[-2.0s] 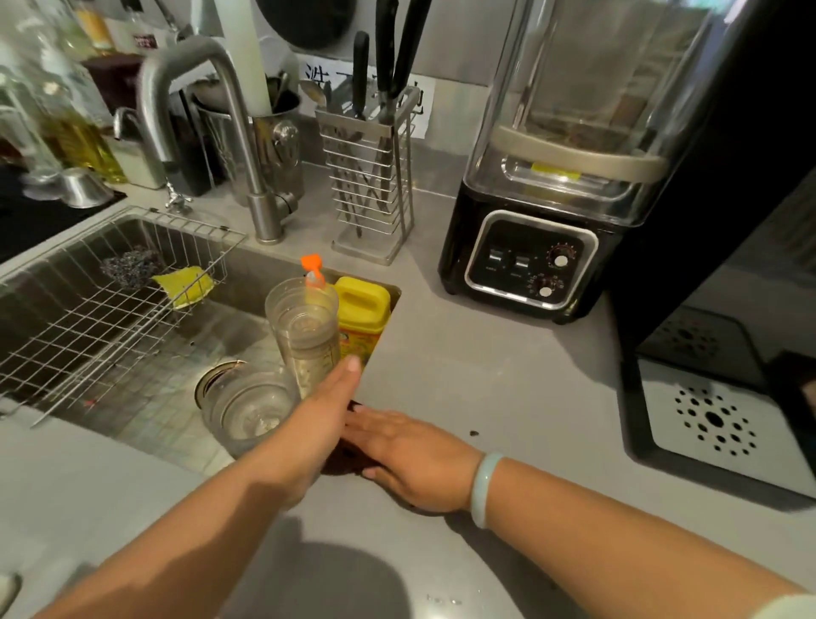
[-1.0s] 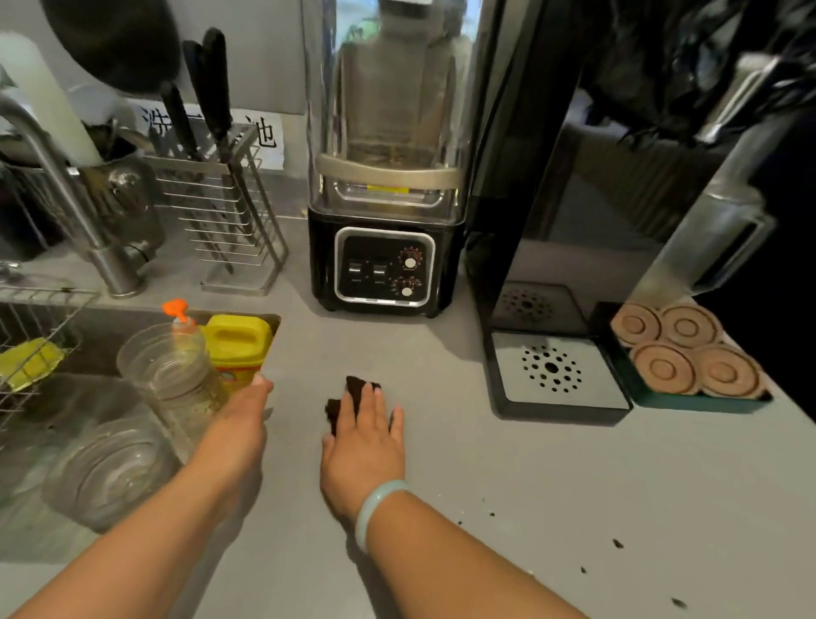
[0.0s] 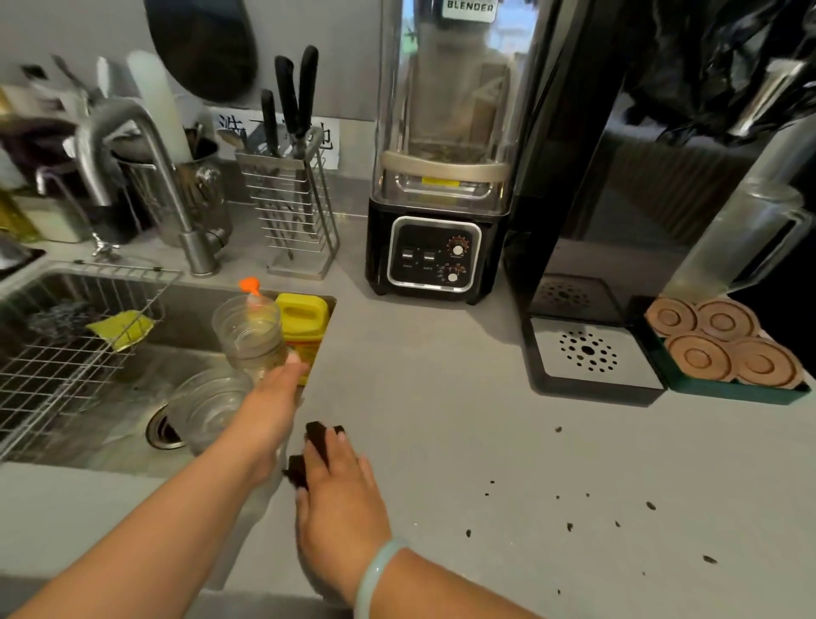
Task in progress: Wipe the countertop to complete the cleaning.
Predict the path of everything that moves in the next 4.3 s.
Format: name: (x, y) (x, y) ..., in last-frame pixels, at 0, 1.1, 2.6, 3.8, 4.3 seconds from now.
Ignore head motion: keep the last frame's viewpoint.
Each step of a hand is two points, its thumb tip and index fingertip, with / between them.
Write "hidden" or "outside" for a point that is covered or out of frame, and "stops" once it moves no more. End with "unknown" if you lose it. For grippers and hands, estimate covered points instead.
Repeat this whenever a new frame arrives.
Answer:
dark brown cleaning cloth: (312, 453) (306, 517) (500, 510) (670, 459) (729, 435)
left hand: (294, 355)/(314, 361) (234, 410)/(271, 409) (413, 427)/(432, 424) (564, 419)/(571, 420) (601, 411)/(622, 397)
right hand: (306, 474)/(313, 422) (296, 572)/(299, 503) (509, 551)/(496, 490) (693, 470)/(672, 438) (738, 428)/(713, 408)

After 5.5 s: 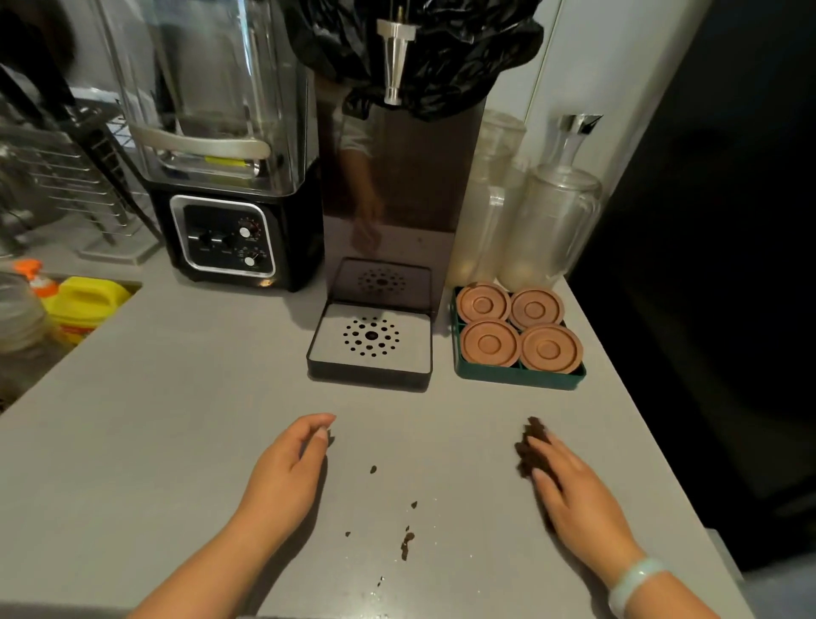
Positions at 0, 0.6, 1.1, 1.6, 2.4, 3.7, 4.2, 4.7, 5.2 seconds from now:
dark brown cleaning cloth: (532, 451) (658, 507) (454, 492) (499, 449) (356, 597) outside (625, 601) (618, 565) (715, 595)
left hand: (321, 431)/(337, 418) (308, 444)/(324, 428) (322, 454)/(343, 440) (250, 593)/(296, 587) outside/(390, 609) (382, 617)/outside outside outside outside
right hand: (533, 475)/(526, 440) (670, 524)/(656, 491) (467, 511)/(459, 467) (502, 464)/(506, 423) (376, 566)/(328, 565) outside (651, 605)/(629, 569) (634, 584)/(607, 544) outside/(703, 548)

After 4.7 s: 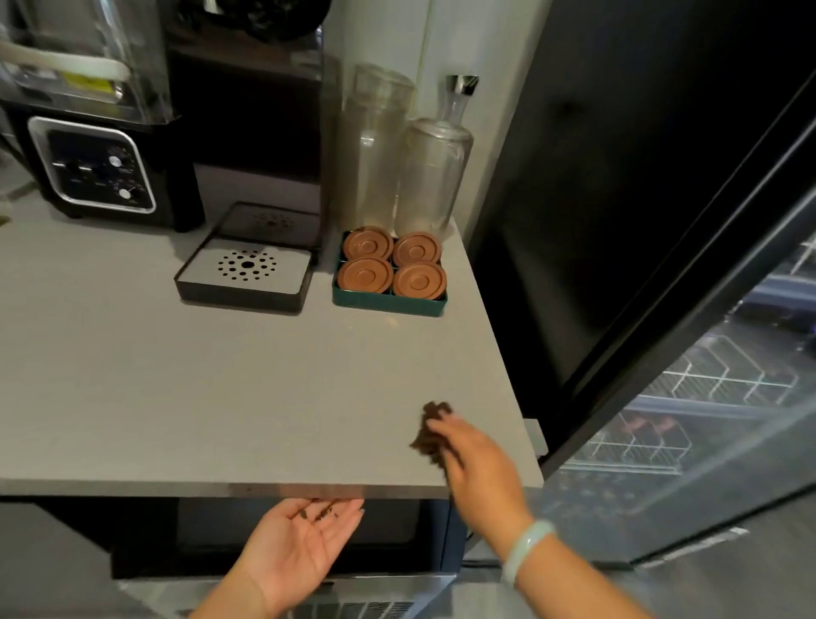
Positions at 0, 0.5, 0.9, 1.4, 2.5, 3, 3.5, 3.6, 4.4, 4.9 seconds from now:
dark brown cleaning cloth: (432, 434) (507, 453) (472, 466) (259, 462) outside outside outside outside (335, 365) (444, 376)
left hand: (312, 501)/(344, 498) (319, 508)/(352, 510) (299, 504)/(331, 503) (175, 498)/(200, 491) outside outside outside outside (326, 336)/(333, 344) (430, 359)/(431, 365)
right hand: (443, 448)/(426, 419) (515, 474)/(502, 417) (495, 512)/(468, 447) (280, 505)/(263, 434) outside outside outside outside (363, 392)/(366, 395) (470, 364)/(469, 399)

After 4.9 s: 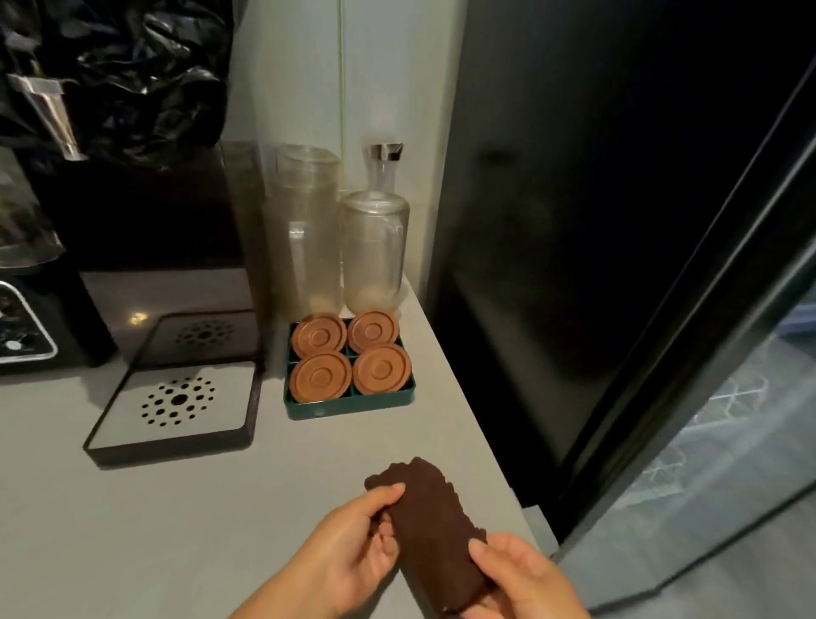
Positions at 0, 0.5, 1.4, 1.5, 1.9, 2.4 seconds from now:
dark brown cleaning cloth: (430, 532) (482, 539) (504, 543) (500, 536) (499, 543) (487, 541)
left hand: (410, 495)/(412, 488) (438, 476)/(441, 489) (477, 493)/(479, 500) (477, 486)/(480, 491) (484, 494)/(492, 496) (429, 512)/(446, 528)
right hand: (458, 533)/(465, 552) (513, 564)/(523, 570) outside/(501, 610) (488, 616)/(493, 601) outside/(503, 611) (506, 532)/(514, 554)

